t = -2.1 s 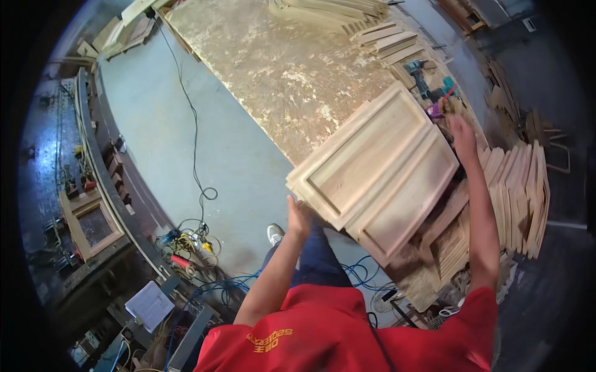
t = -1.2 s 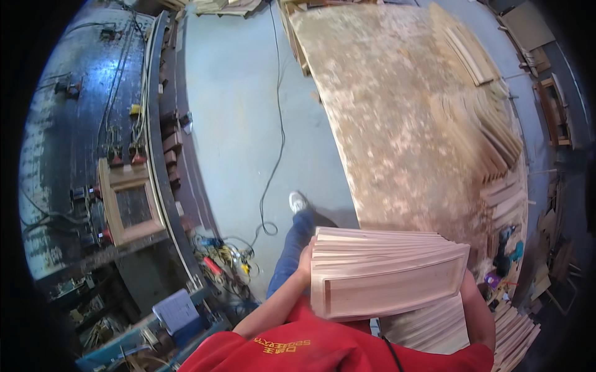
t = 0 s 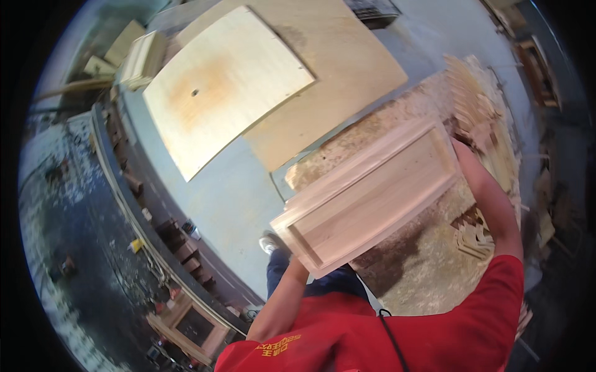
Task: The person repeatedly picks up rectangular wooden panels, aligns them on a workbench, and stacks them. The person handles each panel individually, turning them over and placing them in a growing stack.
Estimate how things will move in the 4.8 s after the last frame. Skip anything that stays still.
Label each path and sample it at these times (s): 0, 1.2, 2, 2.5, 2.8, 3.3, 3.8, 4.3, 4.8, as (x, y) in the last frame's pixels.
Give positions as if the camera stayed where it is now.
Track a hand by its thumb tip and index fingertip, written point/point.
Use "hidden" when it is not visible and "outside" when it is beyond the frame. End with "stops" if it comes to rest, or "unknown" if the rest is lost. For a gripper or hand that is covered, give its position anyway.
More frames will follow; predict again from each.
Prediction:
rectangular framed wooden panel: (371, 198) (242, 170) (194, 182) (196, 171) (200, 170) (213, 173) (215, 182) (250, 186) (202, 176)
left hand: (304, 228)/(315, 224) (149, 157)/(171, 147) (186, 165)/(202, 146) (189, 158)/(203, 136) (192, 155)/(208, 134) (210, 152)/(233, 137) (210, 174)/(233, 168) (184, 198)/(193, 175) (196, 165)/(209, 139)
right hand: (435, 120)/(429, 134) (269, 175)/(292, 141) (222, 198)/(225, 220) (227, 189)/(233, 212) (230, 190)/(232, 212) (239, 202)/(233, 221) (231, 206)/(235, 221) (259, 231)/(253, 229) (233, 195)/(239, 216)

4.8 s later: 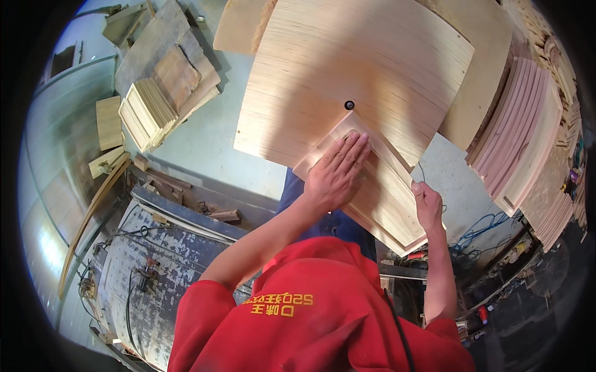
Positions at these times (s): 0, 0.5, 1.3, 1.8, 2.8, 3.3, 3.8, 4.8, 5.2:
rectangular framed wooden panel: (370, 184) (371, 177) (398, 177) (376, 183) (350, 159) (303, 141) (260, 144) (384, 190) (388, 181)
left hand: (360, 180)/(366, 144) (366, 167)/(381, 133) (401, 160)/(424, 133) (330, 141)/(324, 121) (282, 113)/(271, 95) (216, 99)/(204, 90) (193, 151)/(200, 158) (343, 153)/(336, 134) (338, 138)/(330, 123)
right hand: (413, 183)/(420, 197) (416, 184)/(414, 195) (434, 192)/(428, 207) (433, 186)/(438, 188) (430, 191)/(428, 204) (394, 155)/(401, 176) (341, 132)/(355, 150) (434, 216)/(430, 222) (444, 212)/(437, 219)

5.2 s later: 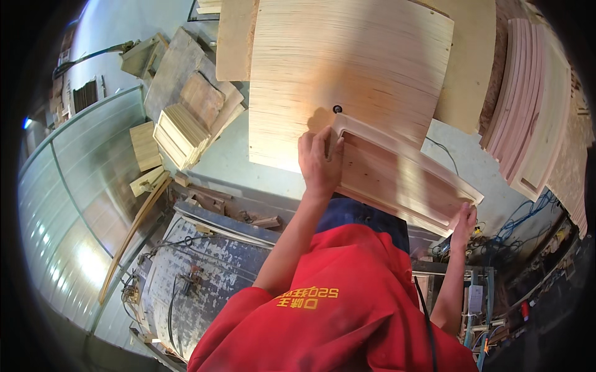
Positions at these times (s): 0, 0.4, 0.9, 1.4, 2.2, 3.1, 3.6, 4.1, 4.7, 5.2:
rectangular framed wooden panel: (400, 177) (384, 167) (334, 152) (285, 151) (219, 203) (223, 223) (216, 219) (271, 234) (342, 245) (229, 155)
left hand: (340, 141)/(330, 129) (310, 132)/(300, 123) (253, 123)/(244, 119) (209, 138)/(210, 136) (139, 241)/(129, 222) (237, 157)/(241, 148) (237, 153)/(241, 141) (283, 164)/(284, 140) (336, 173)/(345, 148) (175, 180)/(183, 169)
right hand: (467, 203)/(462, 211) (462, 190)/(459, 196) (425, 159)/(433, 175) (363, 141)/(380, 155) (282, 203)/(267, 188) (315, 152)/(305, 141) (317, 149)/(309, 137) (357, 153)/(356, 141) (403, 171)/(402, 158) (376, 275)/(394, 149)

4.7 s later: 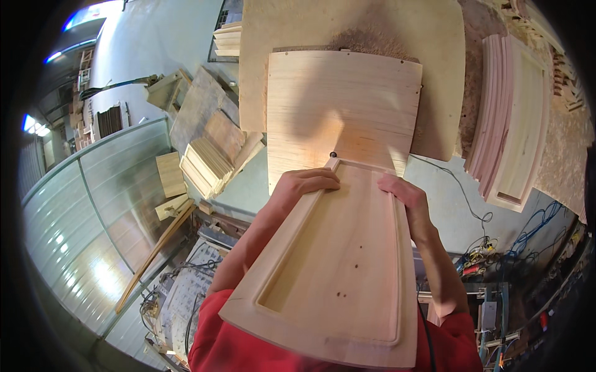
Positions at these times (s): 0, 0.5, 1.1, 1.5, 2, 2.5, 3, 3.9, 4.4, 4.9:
rectangular framed wooden panel: (335, 256) (254, 192) (254, 193) (244, 241) (242, 234) (264, 240) (308, 255) (359, 207) (383, 206) (378, 199)
left hand: (328, 203)/(335, 186) (217, 207)/(224, 200) (179, 212)/(162, 209) (251, 198)/(255, 189) (258, 188)/(257, 179) (276, 188)/(276, 180) (314, 199)/(313, 186) (264, 185)/(284, 188) (315, 176)/(327, 191) (310, 171)/(321, 185)
right hand: (384, 199)/(382, 189) (335, 260)/(337, 191) (304, 206)/(297, 198) (304, 190)/(296, 185) (313, 184)/(306, 174) (328, 185)/(327, 176) (361, 195)/(362, 184) (426, 243)/(420, 233) (443, 257)/(441, 243) (443, 252)/(440, 240)

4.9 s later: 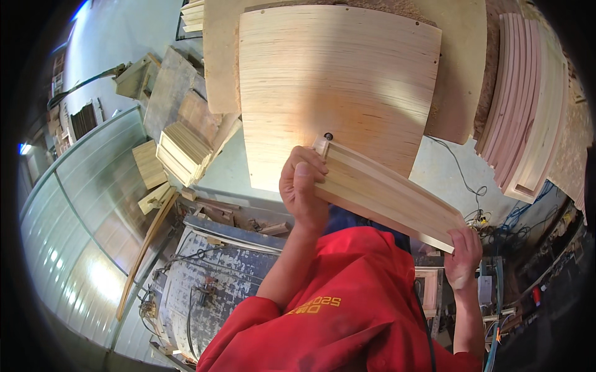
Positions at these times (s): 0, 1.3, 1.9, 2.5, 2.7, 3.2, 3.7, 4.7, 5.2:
rectangular framed wooden panel: (386, 193) (281, 149) (238, 140) (288, 103) (314, 195) (387, 203) (394, 193) (335, 172) (300, 160)
left hand: (301, 166)/(317, 181) (156, 121)/(166, 131) (128, 114)/(136, 120) (228, 158)/(213, 149) (324, 205)/(323, 199) (368, 195)/(365, 185) (386, 194)/(386, 180) (280, 157)/(282, 138) (225, 142)/(233, 125)
right hand: (454, 246)/(452, 234) (333, 196)/(336, 192) (255, 161)/(259, 162) (304, 286)/(300, 273) (403, 234)/(402, 214) (455, 251)/(458, 245) (458, 251)/(463, 242) (426, 237)/(426, 226) (386, 218)/(387, 209)

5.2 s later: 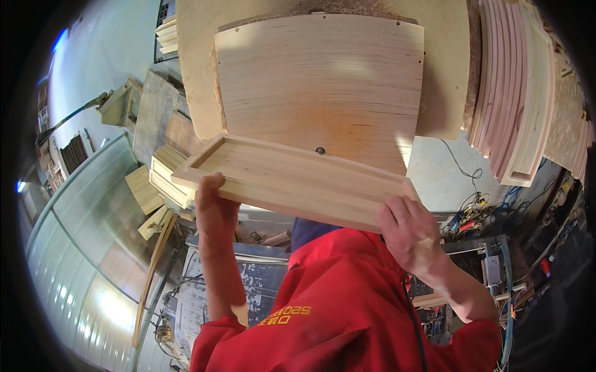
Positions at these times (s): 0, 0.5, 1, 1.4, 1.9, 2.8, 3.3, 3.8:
rectangular framed wooden panel: (293, 183) (265, 174) (237, 169) (216, 167) (294, 39) (311, 48) stops
rectangular framed wooden panel: (536, 97) (536, 97) (536, 97) (536, 97) (536, 97) (450, 154) (419, 207) (371, 202)
left hand: (216, 172)/(221, 151) (168, 167)/(178, 149) (140, 162)/(148, 146) (130, 163)/(139, 148) (212, 81)/(214, 69) (434, 184)/(423, 157) (390, 225)/(385, 217) (355, 199)/(348, 173)
right hand: (386, 226)/(387, 218) (328, 213)/(329, 205) (273, 199)/(275, 193) (248, 196)/(248, 190) (379, 71)/(380, 57) (440, 214)/(454, 206) (455, 207)/(460, 213) (410, 180)/(423, 188)

